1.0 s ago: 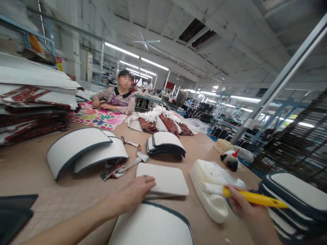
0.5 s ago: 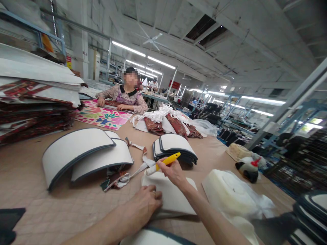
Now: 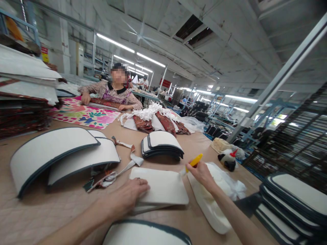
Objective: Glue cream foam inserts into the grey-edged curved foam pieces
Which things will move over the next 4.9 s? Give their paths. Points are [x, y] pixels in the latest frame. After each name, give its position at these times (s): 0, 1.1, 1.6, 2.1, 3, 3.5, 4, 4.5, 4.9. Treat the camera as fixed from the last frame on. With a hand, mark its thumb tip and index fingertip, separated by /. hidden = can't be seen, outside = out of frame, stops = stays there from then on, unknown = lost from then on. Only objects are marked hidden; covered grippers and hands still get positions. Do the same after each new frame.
yellow-handled glue brush: [191, 164] [201, 174] [205, 168] [155, 223] outside outside outside [195, 192] [185, 187]
right hand: [186, 163]/[187, 168] [193, 172]/[192, 176] [198, 165]/[196, 168] [138, 220]/[142, 227] outside outside outside [185, 199]/[181, 188] [178, 195]/[174, 185]

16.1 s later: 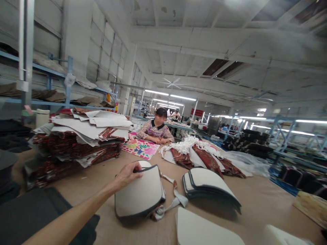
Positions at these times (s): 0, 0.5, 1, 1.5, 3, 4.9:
yellow-handled glue brush: hidden hidden hidden [177, 197] outside [255, 217]
cream foam insert: [139, 193] [142, 218] [139, 222] [139, 224] outside [137, 187]
grey-edged curved foam piece: [139, 193] [141, 220] [138, 224] [139, 223] outside [137, 187]
left hand: [141, 174]/[140, 173] [141, 206]/[143, 209] [125, 224]/[152, 220] [120, 210]/[134, 213] outside/[153, 234] outside

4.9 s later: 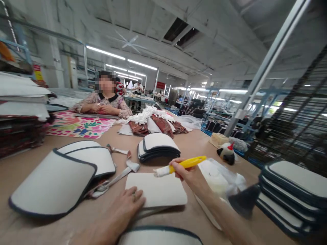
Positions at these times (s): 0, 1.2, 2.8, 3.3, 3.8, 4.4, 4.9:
yellow-handled glue brush: [181, 165] [168, 167] [143, 227] outside outside outside [190, 197]
left hand: [135, 208]/[145, 203] [132, 184]/[140, 178] unknown
right hand: [172, 162]/[170, 167] [161, 168]/[162, 173] [133, 229]/[136, 239] [227, 238]/outside outside outside [181, 207]/[175, 192]

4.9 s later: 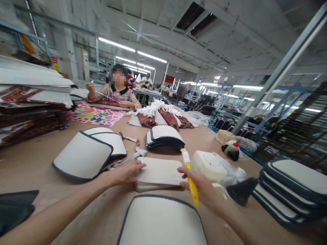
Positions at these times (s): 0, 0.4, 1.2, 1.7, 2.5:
yellow-handled glue brush: [190, 177] [180, 172] [254, 183] [260, 244] [233, 232]
cream foam insert: [161, 171] [158, 171] [192, 171] [192, 240] [171, 234]
left hand: [137, 184]/[147, 168] [139, 178]/[138, 178] [133, 147]/[134, 131] outside/[132, 232] outside/[132, 233]
right hand: [182, 183]/[177, 172] [179, 183]/[171, 170] [215, 171]/[219, 153] [222, 227]/[226, 199] [211, 226]/[212, 197]

